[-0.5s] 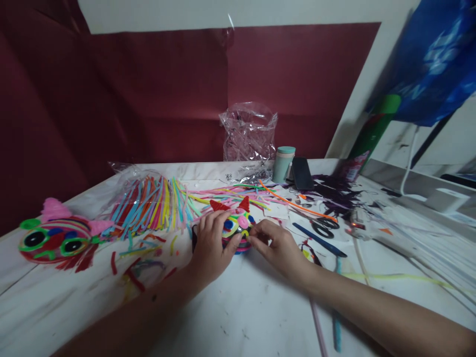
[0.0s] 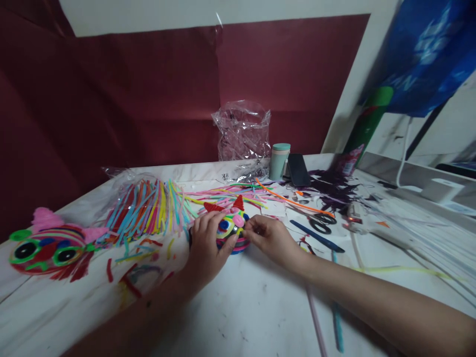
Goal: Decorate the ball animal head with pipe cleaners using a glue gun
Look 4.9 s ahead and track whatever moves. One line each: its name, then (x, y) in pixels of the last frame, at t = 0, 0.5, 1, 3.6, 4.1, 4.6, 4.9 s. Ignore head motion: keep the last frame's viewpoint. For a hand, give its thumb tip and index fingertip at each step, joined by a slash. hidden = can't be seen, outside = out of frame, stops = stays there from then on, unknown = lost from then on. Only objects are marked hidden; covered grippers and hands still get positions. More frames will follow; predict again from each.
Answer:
right hand: (245, 231)/(250, 236) (246, 230)/(252, 228) (245, 230)/(248, 220) (244, 236)/(247, 218) (248, 230)/(246, 215) (246, 237)/(247, 215) (249, 237)/(250, 219)

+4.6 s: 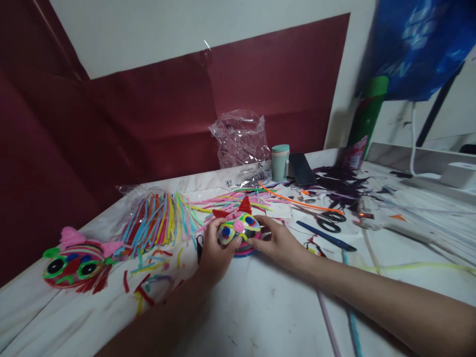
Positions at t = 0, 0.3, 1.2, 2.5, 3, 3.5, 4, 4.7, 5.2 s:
short yellow pipe cleaner piece: (241, 236) (244, 237) hidden (245, 246) (245, 246) hidden hidden (244, 240) (246, 235)
left hand: (237, 238)/(226, 222) (240, 242)/(229, 222) (240, 240)/(229, 225) (244, 252)/(222, 218) (245, 248)/(226, 218) (245, 249)/(226, 219) (247, 248)/(231, 223) (245, 244)/(229, 222) (235, 233)/(229, 217)

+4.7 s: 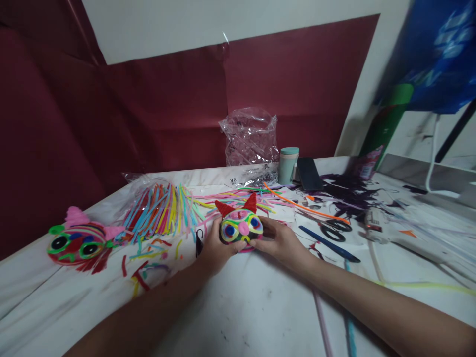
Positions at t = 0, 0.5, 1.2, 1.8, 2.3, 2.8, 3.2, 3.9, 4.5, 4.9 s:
left hand: (245, 242)/(231, 218) (236, 230)/(231, 214) (238, 233)/(226, 214) (236, 229)/(231, 214) (245, 240)/(233, 219) (245, 243)/(228, 216) (249, 244)/(234, 225) (251, 250)/(234, 221) (248, 246)/(232, 219) (236, 233)/(226, 214)
right hand: (251, 243)/(249, 221) (251, 238)/(250, 222) (253, 237)/(248, 219) (253, 232)/(250, 220) (252, 236)/(253, 223) (255, 231)/(256, 210) (249, 241)/(249, 217) (252, 236)/(246, 220) (251, 235)/(247, 221) (251, 239)/(247, 219)

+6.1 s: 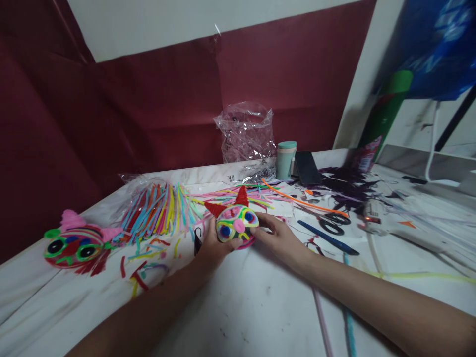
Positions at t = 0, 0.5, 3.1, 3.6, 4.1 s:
white hot glue gun: (380, 223) (380, 223) (394, 199) (439, 172) (413, 185)
short yellow pipe cleaner piece: (243, 236) (244, 235) hidden (236, 224) hidden
right hand: (250, 228)/(245, 215) (247, 236)/(246, 219) (409, 218)/(397, 206) (425, 185)/(410, 186) (410, 200)/(388, 194)

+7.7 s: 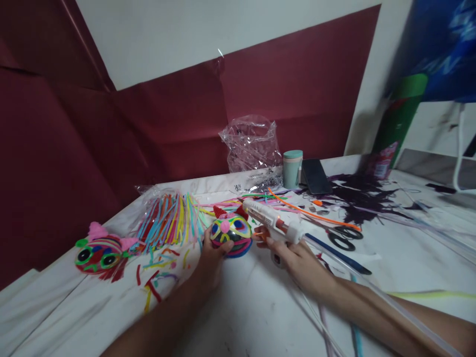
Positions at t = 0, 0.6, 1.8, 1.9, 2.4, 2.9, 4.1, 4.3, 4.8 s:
white hot glue gun: (273, 222) (288, 244) (283, 252) (283, 252) (282, 259) (286, 254) stops
short yellow pipe cleaner piece: (225, 237) (214, 232) (222, 236) (222, 236) (227, 239) (221, 236) stops
left hand: (233, 241)/(217, 221) (223, 233)/(221, 224) (231, 239)/(217, 224) (232, 239)/(217, 224) (235, 243)/(219, 225) (230, 238)/(217, 225) stops
right hand: (270, 237)/(261, 250) (287, 260)/(277, 258) (284, 269)/(271, 262) (284, 270)/(271, 262) (282, 275)/(273, 275) (286, 271)/(272, 264) (284, 271)/(274, 267) (285, 269)/(275, 265) (286, 270)/(276, 269)

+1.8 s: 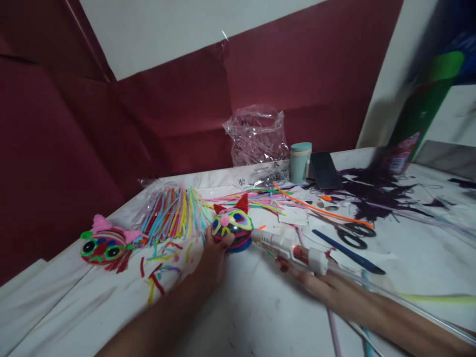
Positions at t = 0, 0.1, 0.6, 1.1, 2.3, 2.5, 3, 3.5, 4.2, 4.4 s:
right hand: (291, 267)/(276, 258) (291, 267)/(276, 258) (289, 273)/(278, 272) (292, 268)/(278, 260) (291, 268)/(279, 263) (292, 267)/(280, 262) (293, 268)/(282, 266) (290, 270)/(278, 266) (292, 268)/(278, 260) (292, 268)/(281, 266)

